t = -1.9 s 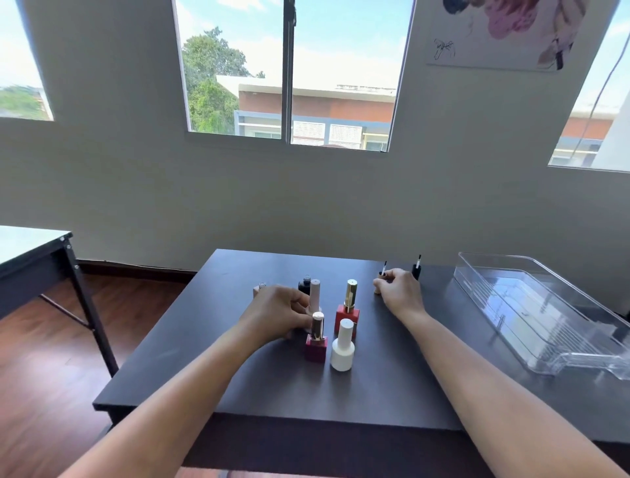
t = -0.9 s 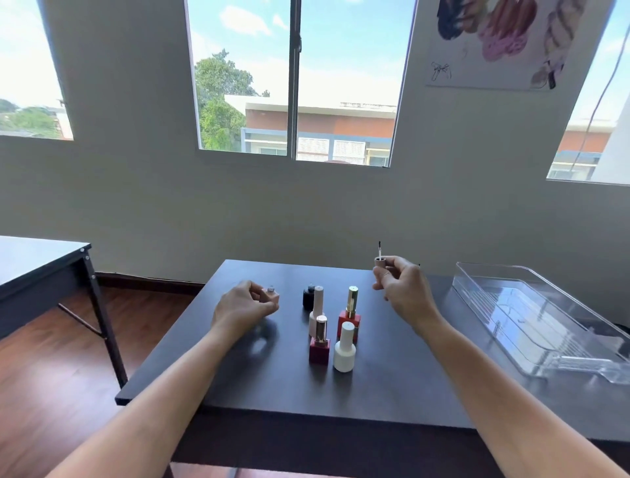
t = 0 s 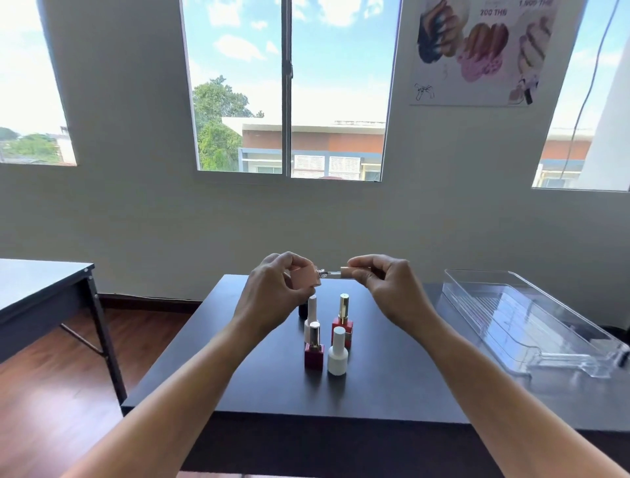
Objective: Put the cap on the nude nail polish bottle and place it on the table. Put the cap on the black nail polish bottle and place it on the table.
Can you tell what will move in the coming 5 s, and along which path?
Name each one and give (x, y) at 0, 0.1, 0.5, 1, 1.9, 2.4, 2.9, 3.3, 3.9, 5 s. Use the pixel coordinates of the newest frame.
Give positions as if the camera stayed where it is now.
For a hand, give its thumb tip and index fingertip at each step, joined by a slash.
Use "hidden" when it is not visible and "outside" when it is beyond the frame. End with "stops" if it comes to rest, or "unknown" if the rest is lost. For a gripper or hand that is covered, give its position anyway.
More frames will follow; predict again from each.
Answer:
nude square nail polish bottle: (305, 277) (309, 279) (320, 282) (322, 287) (324, 287) (327, 288) (328, 289) (320, 294) (291, 335) (295, 337)
nude nail polish brush cap: (348, 272) (348, 272) (346, 279) (348, 285) (345, 285) (351, 285) (349, 290) (336, 284) (292, 314) (295, 319)
left hand: (312, 292)/(312, 272) (316, 294)/(316, 273) (327, 297)/(327, 276) (328, 302)/(331, 281) (328, 301)/(331, 280) (332, 303)/(334, 280) (329, 300)/(331, 281) (332, 292)/(327, 285) (293, 339)/(289, 333) (290, 350)/(294, 329)
right hand: (349, 270)/(346, 267) (355, 274)/(347, 265) (358, 270)/(354, 284) (357, 287)/(356, 279) (350, 277)/(355, 282) (354, 284)/(349, 276) (357, 286)/(351, 294) (344, 280)/(337, 275) (387, 281)/(381, 283) (400, 290)/(402, 292)

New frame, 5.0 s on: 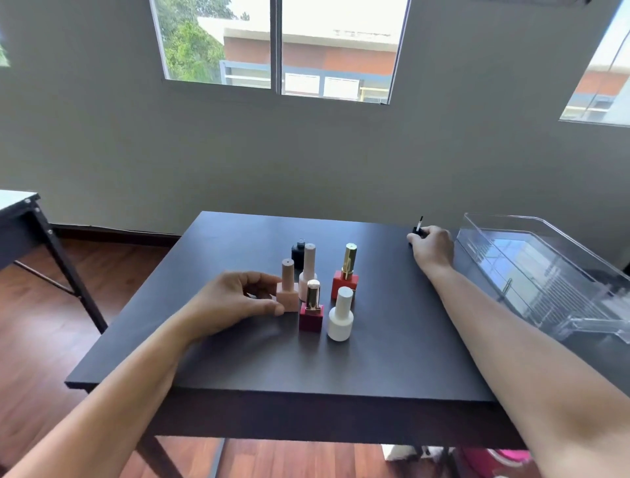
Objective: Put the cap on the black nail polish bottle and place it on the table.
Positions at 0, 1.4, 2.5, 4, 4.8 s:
black nail polish bottle: (298, 256) (279, 219) (298, 245) (317, 283) (313, 293)
black nail polish brush cap: (418, 233) (351, 215) (345, 234) (357, 280) (350, 284)
left hand: (281, 310)/(286, 286) (281, 238)/(281, 216) (306, 263)/(313, 231) (323, 303)/(330, 269) (320, 313)/(324, 276)
right hand: (411, 237)/(412, 239) (355, 224)/(350, 206) (361, 239)/(351, 215) (370, 250)/(368, 292) (357, 291)/(357, 271)

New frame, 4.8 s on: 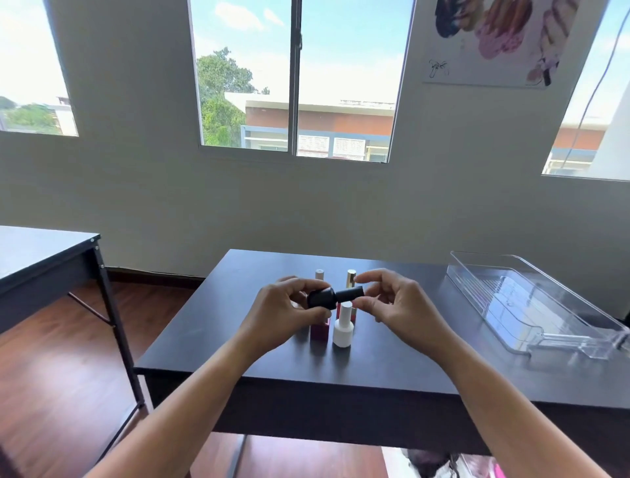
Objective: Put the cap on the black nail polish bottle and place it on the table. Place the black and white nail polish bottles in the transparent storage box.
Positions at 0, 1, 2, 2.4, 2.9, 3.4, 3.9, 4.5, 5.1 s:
black nail polish bottle: (322, 300) (323, 303) (321, 301) (309, 314) (301, 335) (301, 342) (385, 312) (486, 254) (468, 265)
black nail polish brush cap: (349, 294) (349, 300) (345, 301) (326, 301) (304, 317) (303, 321) (391, 288) (491, 235) (474, 251)
white nail polish bottle: (344, 328) (344, 328) (344, 328) (344, 328) (344, 328) (344, 328) (418, 302) (520, 261) (485, 263)
left hand: (327, 315)/(330, 287) (330, 318)/(332, 294) (327, 315)/(327, 288) (321, 327)/(313, 310) (308, 344)/(300, 328) (309, 319)/(303, 309) (394, 280)/(388, 275) (488, 238)/(488, 235) (477, 250)/(477, 249)
right hand: (354, 299)/(354, 284) (355, 303)/(348, 292) (349, 299)/(342, 304) (350, 300)/(349, 287) (345, 309)/(346, 300) (342, 309)/(345, 305) (422, 280)/(421, 282) (522, 244)/(520, 247) (492, 252)/(486, 257)

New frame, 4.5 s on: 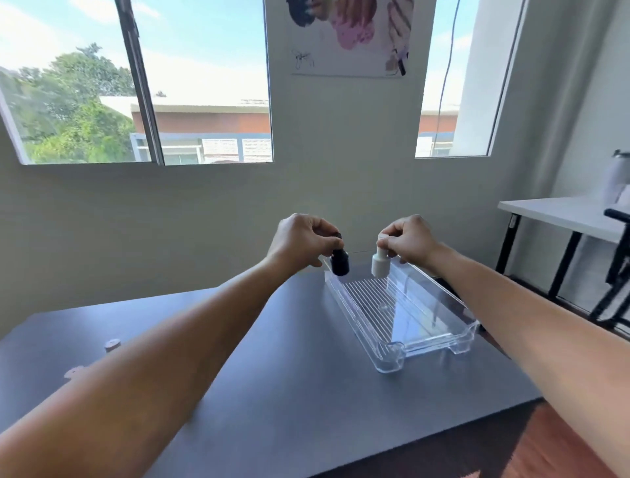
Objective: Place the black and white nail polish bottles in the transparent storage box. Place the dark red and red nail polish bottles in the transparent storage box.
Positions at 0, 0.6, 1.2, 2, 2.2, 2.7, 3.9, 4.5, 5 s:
black nail polish brush cap: (337, 242) (341, 255) (335, 257) stops
white nail polish bottle: (380, 261) (356, 264) (353, 267) stops
dark red nail polish bottle: (119, 429) (119, 429) (119, 429) (119, 429) (119, 429) (119, 429) (357, 251) (368, 264) (367, 268)
red nail polish bottle with gold cap: (163, 378) (163, 378) (163, 378) (163, 378) (163, 378) (163, 378) (389, 247) (388, 261) (385, 263)
left hand: (339, 245)/(338, 241) (346, 253)/(346, 251) (341, 254)/(335, 246) (184, 280)/(186, 279) (112, 318)/(116, 315) (94, 405)/(98, 382) (365, 226)/(354, 228) (377, 244)/(370, 246) (378, 249)/(368, 251)
right hand: (380, 241)/(379, 245) (362, 251)/(357, 257) (353, 251)/(354, 254) (290, 265)/(285, 271) (242, 298)/(235, 306) (160, 339)/(179, 315) (393, 218)/(392, 213) (389, 242)/(388, 239) (385, 246)/(383, 243)

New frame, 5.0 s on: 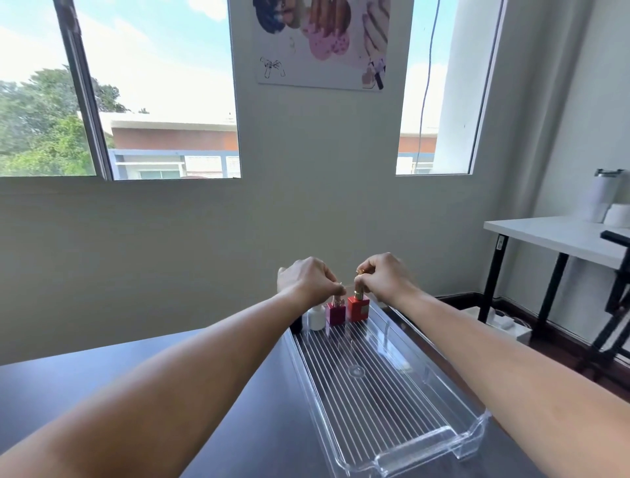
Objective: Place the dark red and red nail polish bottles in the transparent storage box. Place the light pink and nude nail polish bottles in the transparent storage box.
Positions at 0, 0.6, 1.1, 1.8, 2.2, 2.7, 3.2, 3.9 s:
nude square nail polish bottle: outside outside outside outside outside outside (324, 325) (343, 326)
nude nail polish brush cap: outside outside outside outside outside (43, 435) (318, 292) (344, 302)
light pink nail polish bottle: outside outside outside outside outside (139, 410) (372, 302) (369, 315)
left hand: (348, 286)/(337, 288) (330, 269)/(325, 266) (94, 331)/(98, 332) outside outside (39, 445)/(36, 433) (322, 298)/(317, 293) (351, 305)/(347, 303)
right hand: (357, 282)/(356, 279) (363, 263)/(365, 253) (200, 311)/(188, 310) outside outside (167, 336)/(161, 335) (379, 263)/(375, 261) (370, 287)/(366, 285)

